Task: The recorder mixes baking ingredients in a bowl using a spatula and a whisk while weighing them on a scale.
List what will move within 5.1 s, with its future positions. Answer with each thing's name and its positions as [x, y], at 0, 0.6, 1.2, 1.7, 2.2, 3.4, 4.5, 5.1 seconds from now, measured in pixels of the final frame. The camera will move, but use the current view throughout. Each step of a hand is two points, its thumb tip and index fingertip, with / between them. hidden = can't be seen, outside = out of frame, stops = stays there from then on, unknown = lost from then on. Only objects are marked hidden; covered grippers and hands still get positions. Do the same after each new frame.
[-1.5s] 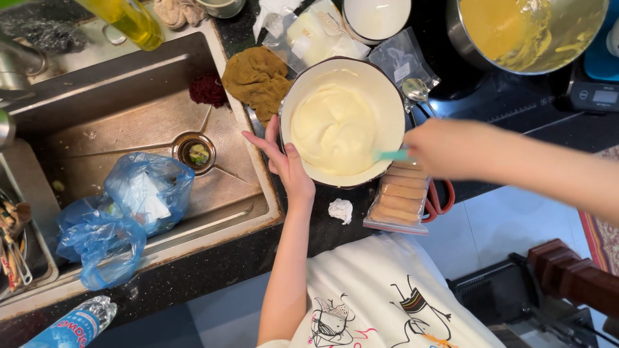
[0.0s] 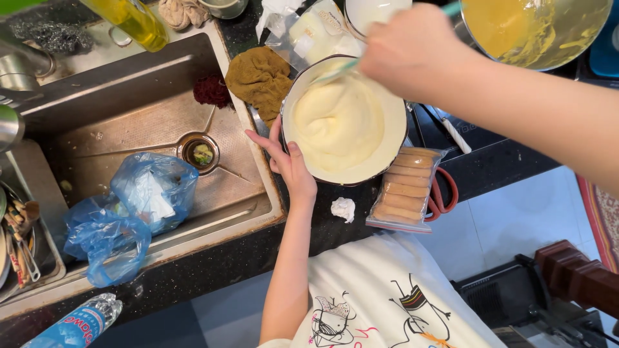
teal silicone spatula: [356, 63] [371, 127] [380, 149] [399, 114] [401, 134] [415, 108] [408, 141] [395, 60]
right hand: [394, 63]/[397, 66] [367, 134]/[370, 147] [427, 156]/[391, 134] [416, 125]/[413, 123] [409, 148]/[402, 146] [442, 110]/[438, 108] [443, 152]/[427, 136] [411, 65]/[430, 59]

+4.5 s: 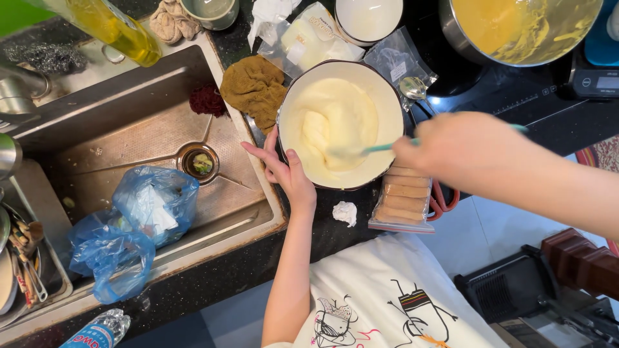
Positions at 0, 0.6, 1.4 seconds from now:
teal silicone spatula: [401, 144] [385, 65] [395, 140]
right hand: [437, 154]/[420, 139] [401, 69]/[420, 62] [394, 141]/[404, 153]

